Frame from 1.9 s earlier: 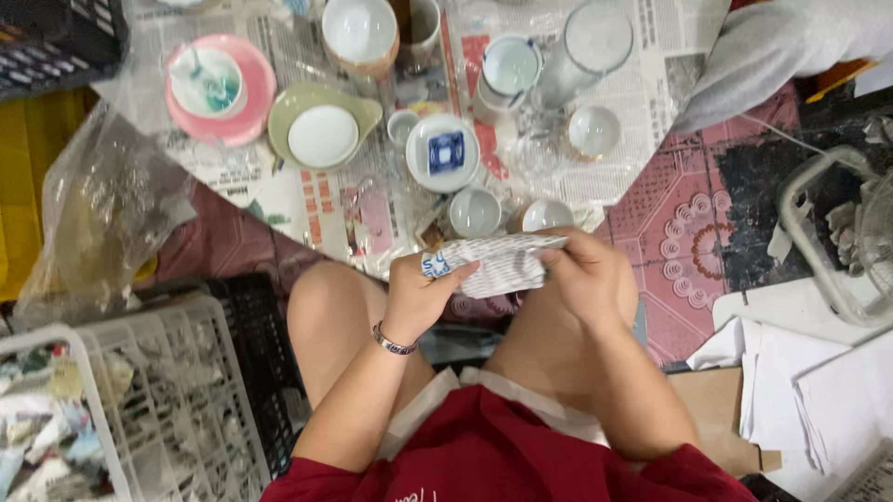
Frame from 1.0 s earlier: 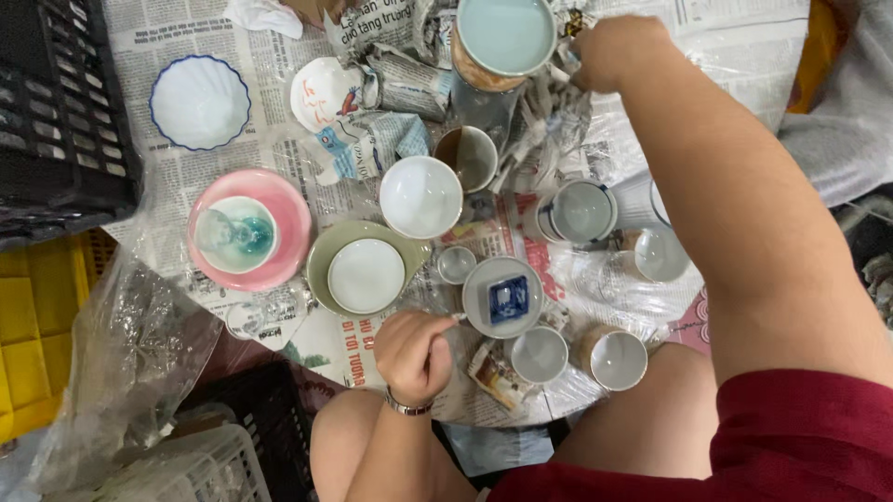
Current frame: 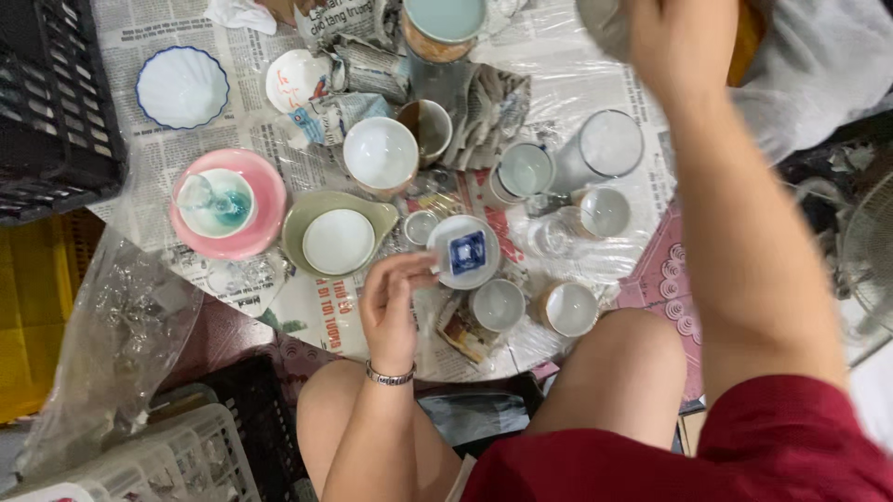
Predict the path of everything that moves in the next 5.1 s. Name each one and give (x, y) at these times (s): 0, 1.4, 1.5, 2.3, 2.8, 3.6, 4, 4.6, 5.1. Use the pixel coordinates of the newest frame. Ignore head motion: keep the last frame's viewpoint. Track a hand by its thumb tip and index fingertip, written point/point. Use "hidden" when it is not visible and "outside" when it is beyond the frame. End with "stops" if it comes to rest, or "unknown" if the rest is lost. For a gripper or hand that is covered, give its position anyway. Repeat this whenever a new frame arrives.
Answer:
newspaper sheet with yellow-green photo: (607, 25) (473, 320) (473, 319) (464, 302) (457, 303) (475, 322) (483, 327) (475, 292) (466, 346)
cream mug with blue floral pattern: hidden hidden hidden hidden hidden hidden (481, 331) (459, 328) (502, 299)
left hand: (405, 274)/(412, 247) (401, 329)/(465, 303) (401, 325)/(466, 302) (424, 330)/(434, 282) (391, 332)/(419, 339) (389, 332)/(429, 327) (385, 318)/(424, 310) (391, 309)/(428, 300) (389, 310)/(427, 298)
right hand: (646, 40)/(651, 28) (520, 289)/(524, 276) (527, 286)/(526, 276) (491, 301)/(498, 275) (543, 304)/(548, 296) (503, 289)/(505, 269) (514, 271)/(503, 250) (622, 287)/(625, 250) (532, 343)/(524, 332)

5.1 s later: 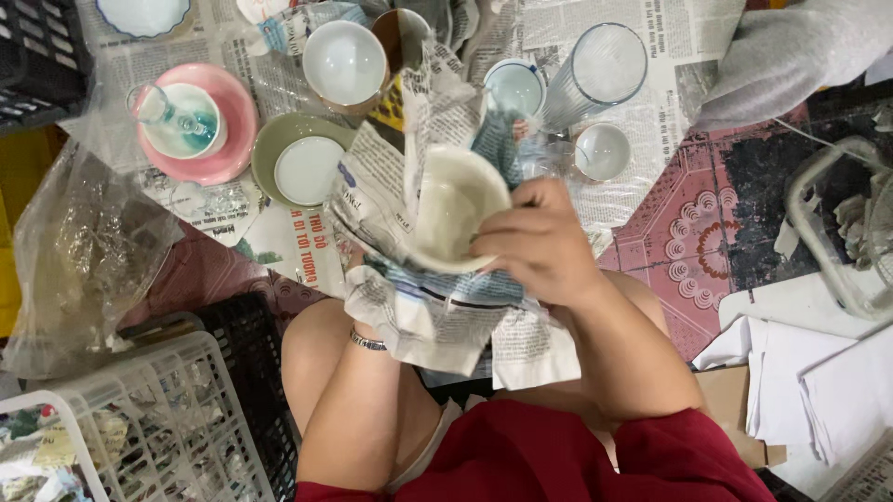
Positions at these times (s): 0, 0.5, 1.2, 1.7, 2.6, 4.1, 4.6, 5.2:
newspaper sheet with yellow-green photo: (433, 272) (440, 209) (446, 228) (458, 256) (427, 406) (471, 362) (465, 360) (477, 369)
cream mug with blue floral pattern: (458, 209) (789, 63) (665, 98) (639, 97) stops
left hand: (357, 232)/(396, 221) (345, 236)/(383, 222) (347, 243)/(385, 224) (364, 301)/(403, 282) outside/(314, 452) outside/(372, 429) (389, 472)/(356, 419) (435, 447)/(391, 387)
right hand: (489, 261)/(480, 248) (766, 115)/(773, 113) (642, 140)/(649, 123) (586, 306)/(590, 279) (453, 446)/(448, 372) (493, 391)/(487, 373) (512, 367)/(505, 348) (533, 398)/(515, 356)

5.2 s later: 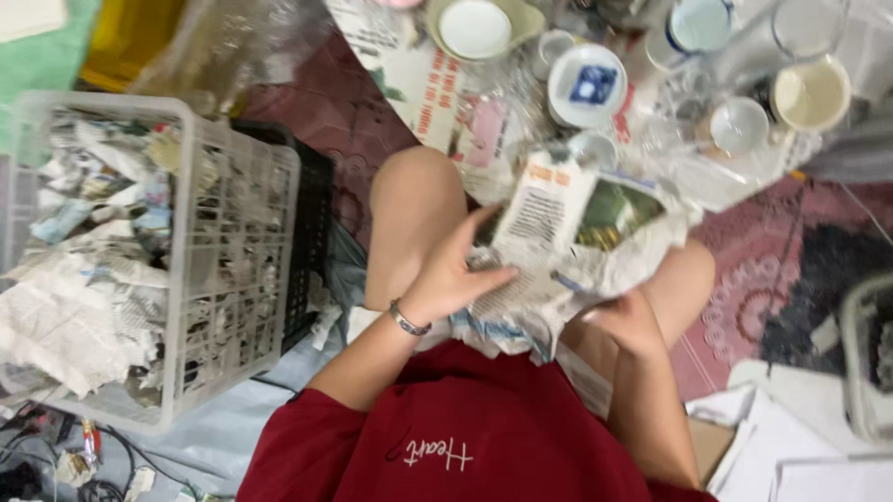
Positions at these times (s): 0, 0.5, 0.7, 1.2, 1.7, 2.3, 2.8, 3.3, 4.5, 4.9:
newspaper sheet with yellow-green photo: (565, 244) (546, 260) (545, 267) (597, 217) (613, 212) (612, 213) (587, 230) (579, 230) (572, 237) (564, 246)
left hand: (512, 273)/(498, 207) (485, 251)/(487, 212) (481, 233)/(479, 225) (502, 271)/(501, 237) (508, 312)/(486, 222) (490, 253)/(474, 203) (443, 240)/(450, 219) (481, 261)/(470, 173) (509, 251)/(503, 215) (491, 235)/(485, 206)
right hand: (590, 308)/(588, 268) (597, 272)/(607, 249) (605, 278)/(611, 259) (626, 259)/(642, 244) (644, 256)/(646, 233) (633, 263)/(646, 243) (624, 267)/(637, 246) (622, 304)/(626, 291) (639, 258)/(694, 226) (637, 252)/(667, 225)

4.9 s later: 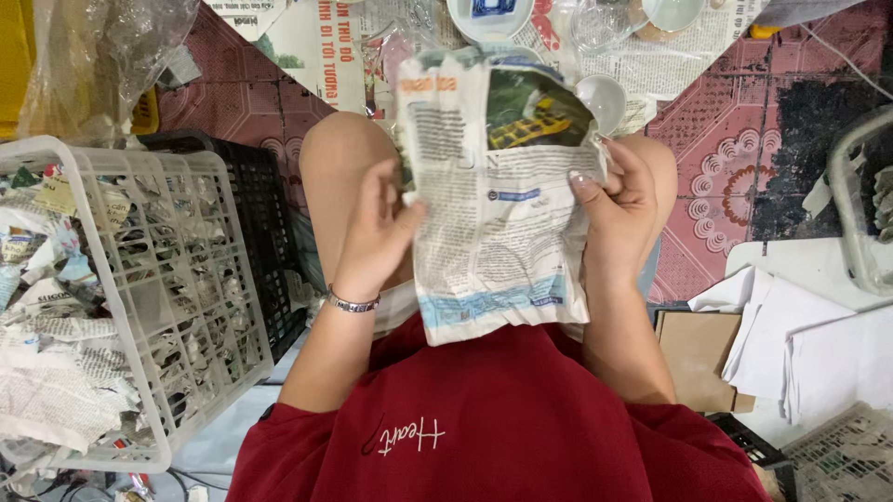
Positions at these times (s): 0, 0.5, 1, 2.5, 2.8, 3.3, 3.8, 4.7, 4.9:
newspaper sheet with yellow-green photo: (500, 195) (482, 210) (511, 222) (507, 207) (509, 218) (511, 160) (512, 196) (490, 278) (501, 271)
left hand: (419, 203)/(408, 173) (410, 208)/(406, 190) (453, 236)/(453, 216) (462, 255)/(441, 248) (474, 251)/(479, 214) (507, 300)/(497, 221) (418, 220)/(373, 158) (412, 238)/(417, 238) (423, 239)/(428, 224)
right hand: (577, 184)/(603, 147) (573, 193)/(644, 139) (597, 189)/(642, 152) (614, 151)/(621, 136) (558, 195)/(624, 159) (500, 314)/(504, 202) (567, 220)/(548, 195) (580, 235)/(574, 233) (579, 230)/(580, 208)

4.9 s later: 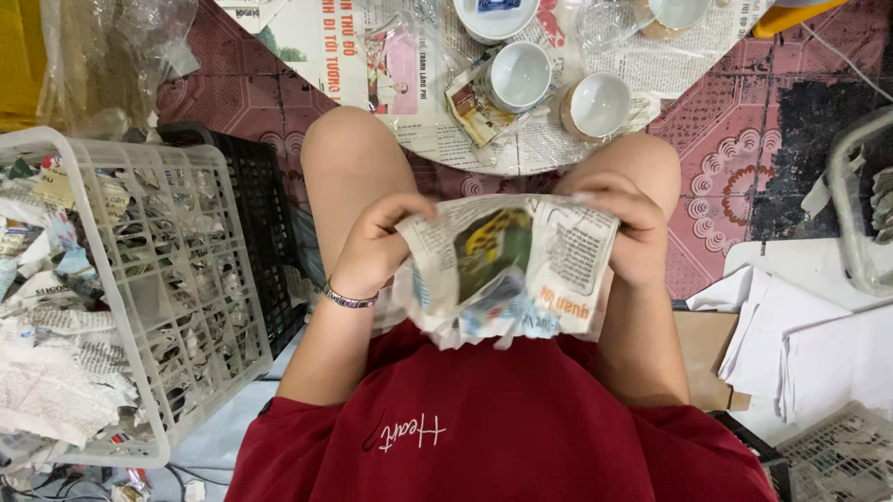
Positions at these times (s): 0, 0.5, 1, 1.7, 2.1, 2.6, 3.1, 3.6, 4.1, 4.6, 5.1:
newspaper sheet with yellow-green photo: (505, 268) (503, 272) (506, 246) (467, 220) (486, 244) (479, 223) (543, 23) (563, 39) (516, 109) outside (557, 38)
left hand: (427, 234)/(433, 219) (428, 218)/(421, 231) (430, 220)/(432, 194) (406, 206)/(399, 184) (482, 245)/(488, 193) (480, 157)/(485, 145) (518, 61)/outside (493, 66)/(481, 13) (470, 32)/outside (460, 4)/outside (518, 47)/outside
right hand: (585, 227)/(586, 205) (615, 250)/(591, 261) (600, 245)/(598, 250) (580, 297)/(569, 216) (515, 236)/(498, 205) (531, 210)/(534, 200) (604, 62)/(599, 62) (582, 88)/(587, 94) (576, 65)/(568, 51) (647, 45)/outside (596, 49)/(598, 25)

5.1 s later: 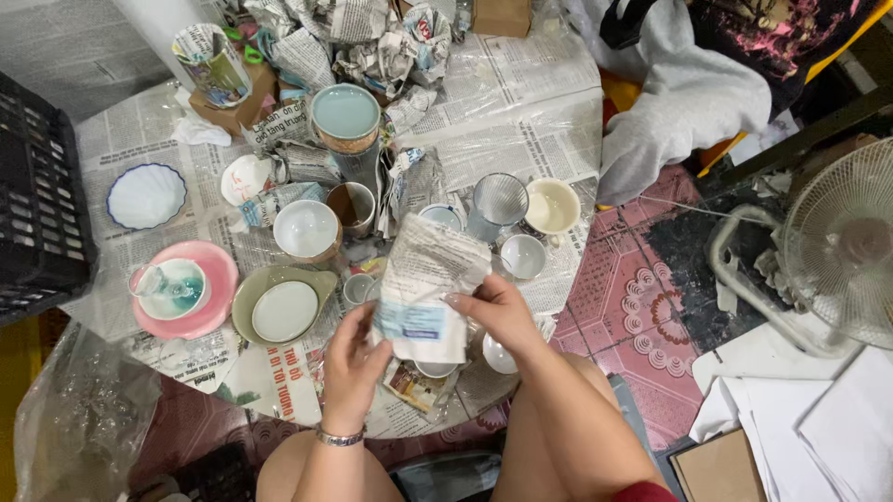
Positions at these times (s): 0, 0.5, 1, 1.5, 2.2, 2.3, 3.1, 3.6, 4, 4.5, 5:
newspaper sheet with yellow-green photo: (430, 290) (429, 339) (420, 336) (411, 318) (409, 334) (409, 339) (463, 153) (450, 192) stops
small newspaper-wrapped bundle: (410, 107) (410, 107) (410, 107) (410, 107) (410, 107) (410, 107) (410, 107) (434, 93) (435, 97) (465, 91) (420, 297)
left hand: (394, 339)/(380, 301) (401, 342)/(406, 325) (411, 341)/(408, 315) (402, 329)/(394, 321) (374, 326)/(364, 332) (379, 332)/(366, 335) (372, 299)/(378, 295) (371, 369)/(374, 366) (378, 371)/(382, 370) (362, 315)/(370, 298) (426, 355)/(405, 313)
right hand: (453, 303)/(447, 284) (439, 336)/(433, 320) (460, 326)/(432, 302) (434, 312)/(431, 298) (436, 339)/(427, 311) (435, 342)/(430, 320) (468, 141)/(480, 129) (457, 116)/(436, 98) (461, 127)/(458, 114) (458, 150)/(484, 114) (429, 316)/(446, 285)

